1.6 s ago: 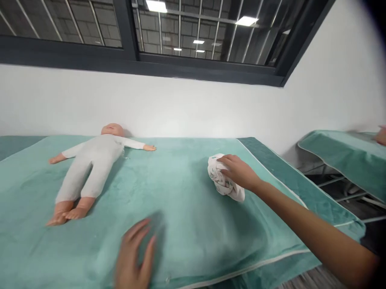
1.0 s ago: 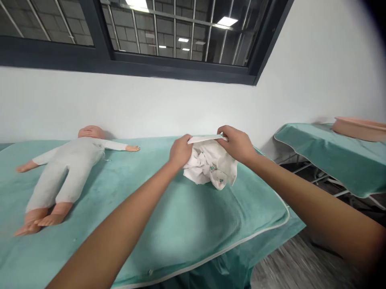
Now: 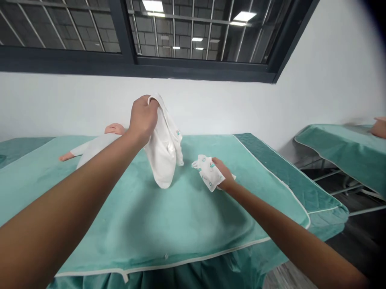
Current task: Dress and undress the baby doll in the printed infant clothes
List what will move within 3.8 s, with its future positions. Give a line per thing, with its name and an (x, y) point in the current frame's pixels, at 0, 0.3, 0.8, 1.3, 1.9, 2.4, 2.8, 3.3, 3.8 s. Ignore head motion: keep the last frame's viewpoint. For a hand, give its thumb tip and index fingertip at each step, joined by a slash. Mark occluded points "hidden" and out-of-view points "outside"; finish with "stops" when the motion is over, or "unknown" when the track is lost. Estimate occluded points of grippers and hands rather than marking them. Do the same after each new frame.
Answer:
printed infant shirt: (164, 146) (152, 160) (166, 168) (165, 166) (167, 172) (169, 177) (171, 170) stops
printed infant pants: (209, 172) (230, 174) (228, 180) stops
left hand: (154, 101)/(156, 110) (168, 122)/(167, 126) (182, 136)/(183, 139) (138, 145)/(142, 144) (142, 150)/(140, 145) (161, 160)/(157, 156) (164, 156)/(156, 152) (169, 163)/(165, 158) (178, 171)/(177, 165)
right hand: (206, 170)/(205, 165) (243, 174)/(235, 168) (187, 156)/(190, 142) (194, 140)/(187, 138) (197, 148)/(192, 146) (173, 160)/(177, 154) (177, 155)/(180, 149) (182, 172)/(178, 167) (207, 161)/(211, 160)

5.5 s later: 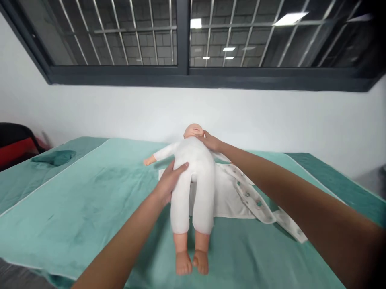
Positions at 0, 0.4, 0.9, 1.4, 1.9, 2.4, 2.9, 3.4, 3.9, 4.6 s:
baby doll: (194, 169) (223, 185) (219, 187) (230, 188) (227, 188) (229, 185) (225, 180) (227, 181) stops
printed infant shirt: (224, 191) (224, 191) (224, 191) (195, 193) (194, 196) (192, 192) (192, 190) (207, 183) (201, 178) (200, 177)
left hand: (187, 161)/(188, 157) (218, 181)/(213, 175) (206, 180)/(209, 179) (184, 169)/(184, 170) (191, 170)/(191, 172) (189, 168)/(187, 168) (193, 159)/(193, 161) (226, 157)/(222, 159) (209, 190)/(207, 197) (210, 183)/(211, 183)
right hand: (194, 134)/(197, 132) (221, 154)/(226, 144) (186, 172)/(186, 168) (198, 167)/(197, 164) (194, 169)/(197, 167) (243, 160)/(243, 162) (233, 163)/(232, 160) (232, 166)/(228, 163) (243, 162)/(239, 160) (260, 165)/(260, 167)

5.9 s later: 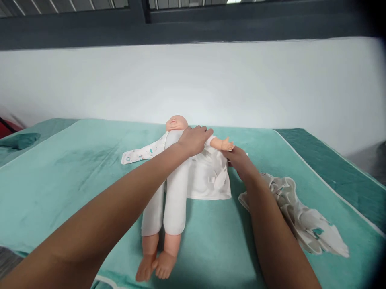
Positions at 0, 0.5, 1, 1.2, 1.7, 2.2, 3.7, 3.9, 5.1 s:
baby doll: (175, 165) (173, 160) (174, 170) (174, 170) (174, 170) (174, 170) (172, 170) (173, 165) (142, 184)
printed infant shirt: (206, 173) (211, 166) (177, 157) (168, 159) (151, 161) (142, 165) (163, 160) (165, 158) (115, 184)
left hand: (200, 142)/(207, 139) (207, 148)/(208, 139) (183, 132)/(187, 132) (178, 129)/(181, 129) (176, 136)/(180, 131) (152, 158)/(156, 156) (155, 153)/(145, 142) (157, 150)/(146, 138) (155, 180)/(157, 176)
right hand: (218, 154)/(219, 156) (224, 144)/(215, 140) (187, 174)/(184, 155) (179, 179)/(176, 164) (186, 172)/(182, 175) (188, 182)/(194, 187) (201, 150)/(210, 142) (200, 150)/(211, 139) (203, 209)/(213, 186)

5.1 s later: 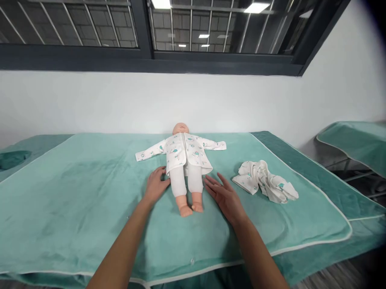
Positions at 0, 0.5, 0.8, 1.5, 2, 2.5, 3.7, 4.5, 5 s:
printed infant pants: (265, 181) (264, 180) (249, 176) (193, 176) (176, 191) (177, 200) (175, 197) (170, 191) (179, 210)
left hand: (169, 177)/(169, 174) (166, 175)/(167, 178) (163, 178)/(163, 176) (180, 177)/(181, 168) (172, 153)/(170, 146) (166, 140)/(159, 139) (177, 169)/(179, 157) (168, 154)/(175, 152) (189, 176)/(191, 172)
right hand: (214, 185)/(217, 171) (270, 199)/(275, 191) (255, 176)/(259, 181) (206, 151)/(209, 154) (190, 169)/(186, 154) (160, 148)/(173, 138) (178, 161)/(173, 165) (178, 173)/(171, 175) (192, 193)/(184, 188)

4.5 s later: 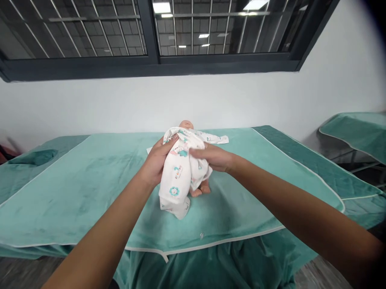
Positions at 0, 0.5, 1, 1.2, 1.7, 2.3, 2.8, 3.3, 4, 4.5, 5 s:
printed infant pants: (183, 169) (190, 186) (198, 200) (198, 199) (193, 187) (199, 185) (196, 175) (191, 175) (191, 172) (192, 173) (193, 169)
left hand: (182, 138)/(185, 138) (197, 157)/(198, 156) (207, 181)/(206, 180) (213, 180)/(214, 180) (205, 176)/(206, 169) (208, 180)/(212, 169) (199, 161)/(202, 155) (195, 157)/(193, 156) (186, 168)/(187, 165) (187, 163)/(186, 165) (191, 145)/(188, 146)
right hand: (190, 150)/(183, 156) (200, 170)/(193, 169) (211, 182)/(209, 184) (212, 181)/(210, 184) (213, 167)/(213, 171) (218, 169)/(213, 168) (218, 163)/(215, 160) (211, 158)/(211, 154) (189, 156)/(192, 157) (192, 159)/(192, 157) (197, 154)/(191, 153)

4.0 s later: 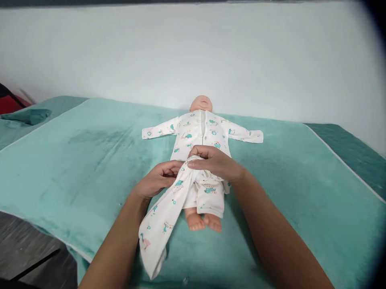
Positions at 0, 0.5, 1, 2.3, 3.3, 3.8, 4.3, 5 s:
printed infant pants: (187, 191) (187, 195) (190, 191) (193, 188) (199, 181) (200, 180) (197, 180) (200, 182)
left hand: (181, 180)/(185, 171) (183, 174)/(181, 172) (197, 142)/(192, 142) (199, 161)/(197, 155) (192, 157)/(190, 144) (192, 170)/(193, 154) (186, 158)/(188, 149) (189, 159)/(188, 154)
right hand: (189, 164)/(194, 165) (192, 174)/(194, 165) (204, 168)/(194, 157) (202, 145)/(201, 143) (198, 157)/(189, 157) (199, 159)/(189, 153) (192, 163)/(185, 159) (193, 162)/(186, 159)

